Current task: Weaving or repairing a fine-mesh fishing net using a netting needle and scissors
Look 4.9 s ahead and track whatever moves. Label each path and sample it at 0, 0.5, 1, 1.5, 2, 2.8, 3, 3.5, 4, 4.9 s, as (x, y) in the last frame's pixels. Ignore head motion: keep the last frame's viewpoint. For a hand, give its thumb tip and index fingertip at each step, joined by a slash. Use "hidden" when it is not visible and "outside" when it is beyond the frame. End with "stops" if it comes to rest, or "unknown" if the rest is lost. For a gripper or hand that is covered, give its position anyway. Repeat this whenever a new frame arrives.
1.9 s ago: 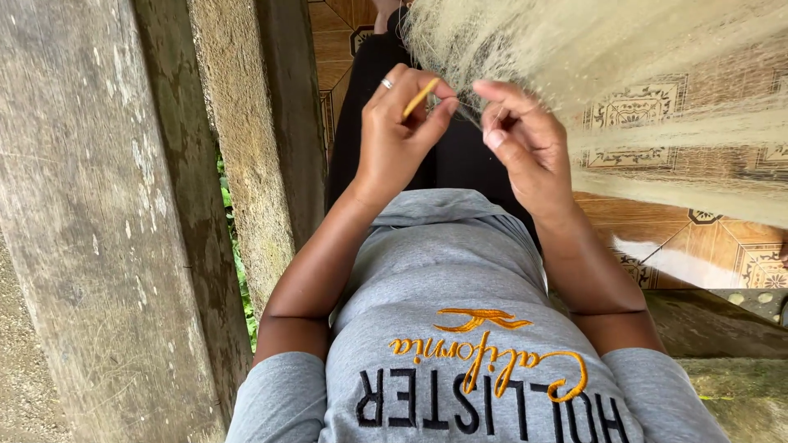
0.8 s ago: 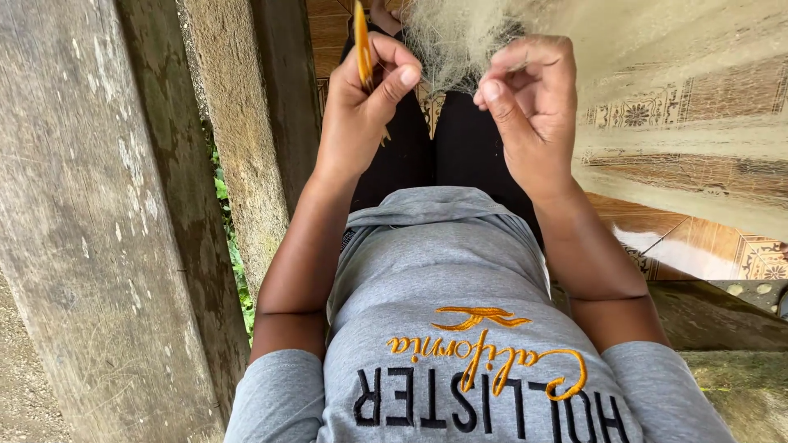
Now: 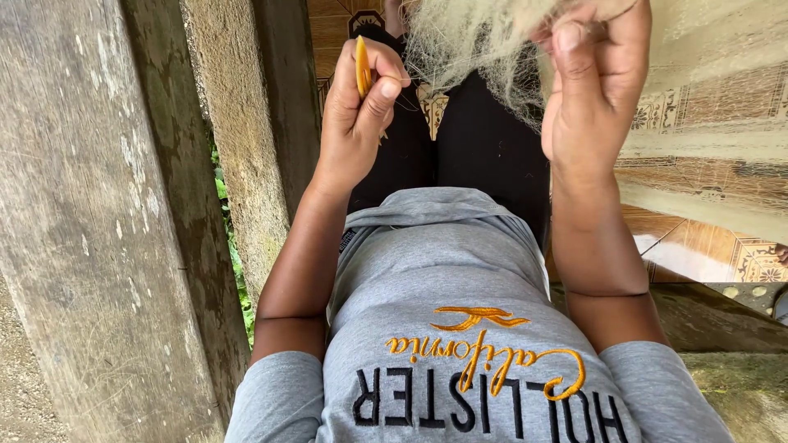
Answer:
yellow netting needle: (363, 74) (392, 65) (418, 42) (415, 51) (367, 67) (358, 47) (355, 45) (377, 50) (382, 57) (376, 45)
pale fine-mesh fishing net: (659, 55) (605, 52) (631, 61) (642, 61) (595, 62) (591, 57) (588, 56) (595, 60) (595, 59) (603, 63)
left hand: (393, 78)/(394, 80) (421, 74)/(420, 78) (446, 45)/(445, 58) (445, 62)/(442, 71) (398, 68)/(396, 79) (394, 42)/(392, 51) (393, 39)/(393, 34) (413, 47)/(418, 37) (422, 55)/(423, 49) (417, 44)/(415, 38)
right hand: (565, 30)/(577, 29) (553, 124)/(532, 157) (489, 76)/(504, 33) (505, 58)/(516, 63) (487, 71)/(447, 54) (481, 49)/(463, 5) (475, 70)/(463, 19) (490, 54)/(493, 54) (493, 73)/(511, 70) (497, 75)/(467, 46)

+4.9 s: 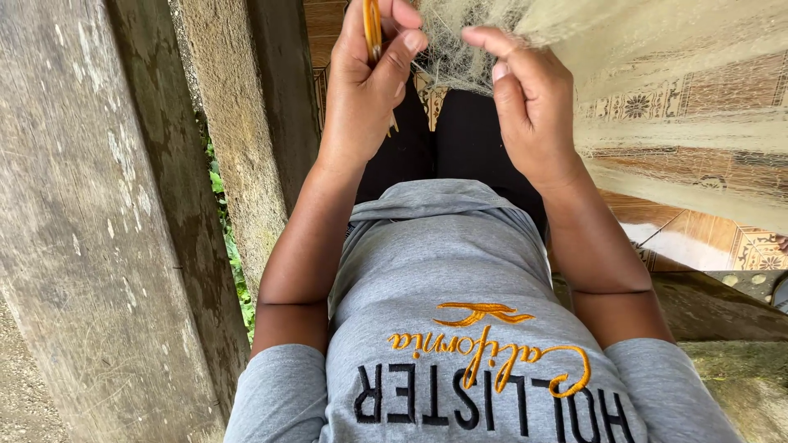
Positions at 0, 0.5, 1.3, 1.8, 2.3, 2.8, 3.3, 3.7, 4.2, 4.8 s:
yellow netting needle: (373, 34) (363, 24) (372, 28) (381, 23) (375, 17) (402, 11) (436, 12) (450, 14) (448, 12) (442, 35)
pale fine-mesh fishing net: (613, 52) (627, 52) (626, 53) (628, 51) (620, 54) (633, 51) (650, 45) (655, 45) (651, 47) (647, 48)
left hand: (416, 32)/(414, 26) (391, 25)/(404, 27) (412, 16)/(414, 31) (427, 7)/(415, 30) outside/(419, 23) outside/(423, 31) outside/(450, 33) (495, 5)/(489, 34) (496, 2)/(469, 39) (488, 34)/(497, 26)
right hand: (501, 65)/(469, 34) (503, 63)/(481, 50) (491, 53)/(457, 13) (499, 46)/(483, 26) (499, 45)/(458, 25) (472, 56)/(455, 54) (511, 25)/(492, 31) (539, 31)/(520, 48) (511, 61)/(482, 65) (507, 95)/(482, 111)

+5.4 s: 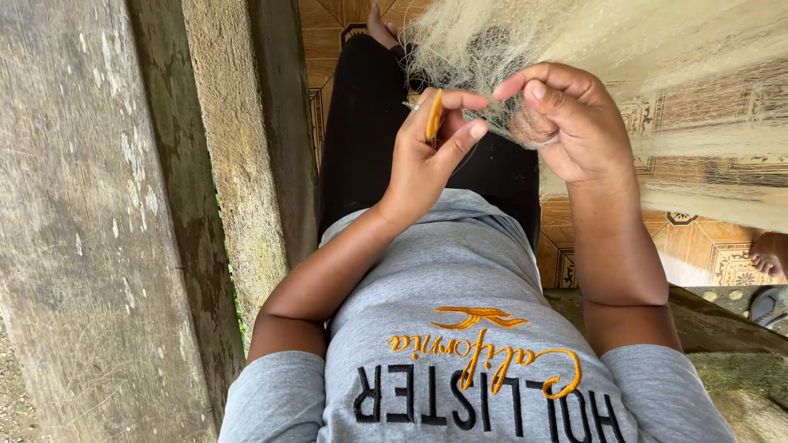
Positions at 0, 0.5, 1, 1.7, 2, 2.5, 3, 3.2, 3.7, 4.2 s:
yellow netting needle: (433, 118) (442, 95) (404, 105) (420, 106) (398, 121) (356, 126) (380, 126) (420, 146) (475, 177) (476, 190)
pale fine-mesh fishing net: (616, 55) (620, 60) (610, 66) (603, 72) (605, 67) (578, 61) (575, 65) (580, 63) (582, 60) (588, 59)
left hand: (483, 124)/(482, 104) (493, 103)/(489, 99) (449, 104)/(450, 105) (478, 120)/(478, 114) (446, 121)/(447, 117) (393, 111)/(396, 113) (420, 117)/(426, 112) (442, 130)/(454, 118) (470, 153)/(487, 118) (469, 157)/(498, 139)
right hand: (528, 87)/(502, 93) (519, 96)/(489, 95) (527, 102)/(501, 107) (484, 142)/(475, 121) (503, 122)/(498, 90) (464, 122)/(456, 147) (442, 114)/(425, 89) (461, 112)/(436, 91) (486, 98)/(466, 107) (507, 72)/(482, 88)

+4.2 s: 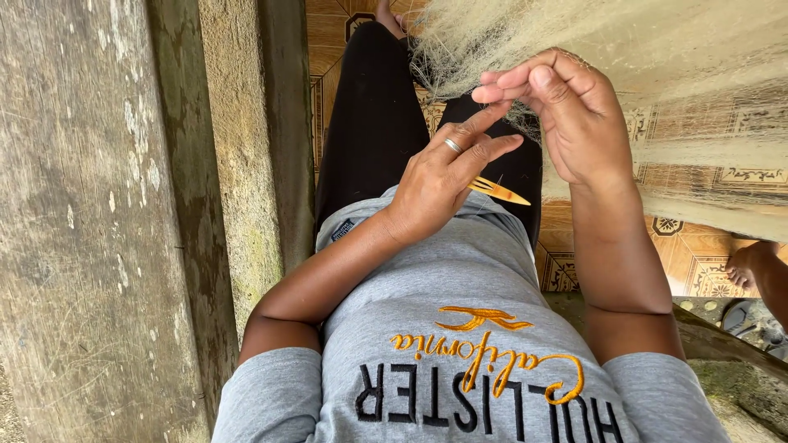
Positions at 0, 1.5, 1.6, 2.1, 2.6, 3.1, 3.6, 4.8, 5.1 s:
yellow netting needle: (490, 188) (411, 116) (408, 113) (413, 197) (425, 176) (415, 197) (396, 187) (368, 252) (455, 184)
scissors with white and maroon handles: hidden hidden hidden hidden (421, 201) (415, 205) (409, 210) (381, 238) (460, 188)
pale fine-mesh fishing net: (616, 64) (615, 70) (613, 71) (602, 84) (599, 84) (610, 79) (612, 83) (626, 76) (621, 72)
left hand: (484, 155)/(517, 138) (459, 121)/(453, 120) (454, 122)/(450, 119) (403, 207)/(396, 202) (406, 182)/(406, 173) (409, 206)/(403, 194) (394, 214)/(395, 200) (369, 256)/(381, 232) (459, 213)/(466, 197)
right hand: (536, 70)/(507, 85) (502, 108)/(486, 97) (501, 109)/(486, 97) (497, 108)/(484, 98) (494, 105)/(483, 96) (494, 105)/(481, 92) (497, 96)/(486, 85) (516, 78)/(508, 60) (515, 88)/(509, 71)

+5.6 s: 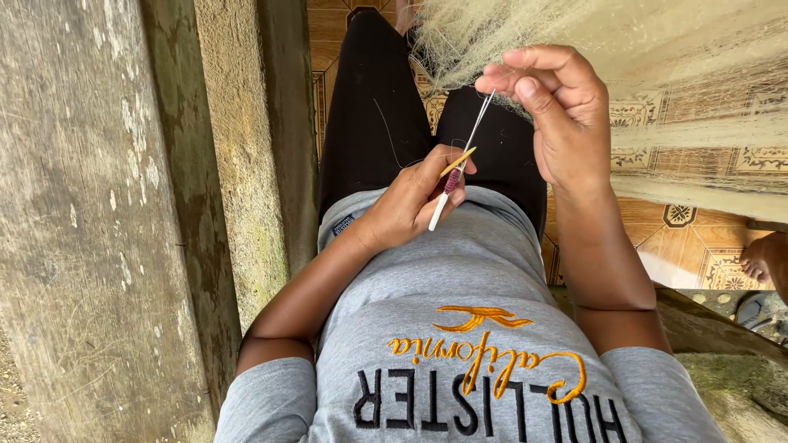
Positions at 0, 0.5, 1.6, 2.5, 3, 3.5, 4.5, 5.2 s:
yellow netting needle: (454, 164) (454, 158) (454, 166) (452, 194) (441, 189) (441, 92) (457, 61) (416, 57)
scissors with white and maroon handles: (461, 169) (462, 159) (464, 165) (444, 201) (443, 197) stops
left hand: (465, 191)/(472, 171) (466, 186)/(475, 176) (463, 191)/(472, 187) (423, 208)/(438, 186) (426, 205)/(426, 192) (477, 112)/(484, 93) (493, 84)/(493, 85) (442, 66)/(443, 75)
right hand: (519, 80)/(511, 62) (515, 87)/(508, 74) (516, 95)/(506, 81) (510, 110)/(501, 103) (524, 105)/(514, 90) (517, 107)/(499, 90) (530, 91)/(511, 74) (527, 60)/(505, 50)

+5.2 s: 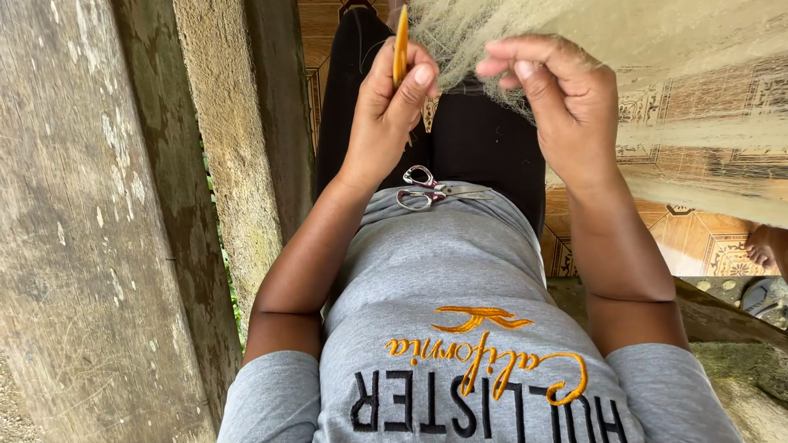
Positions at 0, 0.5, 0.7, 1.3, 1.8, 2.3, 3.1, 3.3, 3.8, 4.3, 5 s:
yellow netting needle: (400, 59) (389, 71) (387, 74) (409, 96) (413, 100) (406, 98) (410, 85) (377, 72) (442, 142) (439, 185) (416, 171)
scissors with white and maroon handles: (438, 192) (438, 192) (438, 192) (438, 192) (438, 192) (438, 192) (438, 192) (438, 192) (438, 192) (439, 192) (415, 189)
left hand: (428, 67)/(430, 76) (416, 78)/(423, 84) (415, 83)/(423, 87) (437, 104)/(446, 102) (440, 111)/(449, 114) (433, 107)/(444, 107) (447, 96)/(449, 94) (431, 83)/(422, 73) (461, 114)/(458, 108) (424, 205)/(420, 185) (398, 201)/(407, 177)
right hand: (516, 59)/(493, 49) (522, 58)/(507, 64) (517, 66)/(507, 69) (476, 95)/(462, 75) (475, 85)/(473, 68) (480, 83)/(458, 81) (478, 98)/(469, 105) (483, 98)/(474, 105) (475, 101)/(470, 101) (486, 90)/(482, 94) (509, 75)/(496, 81)

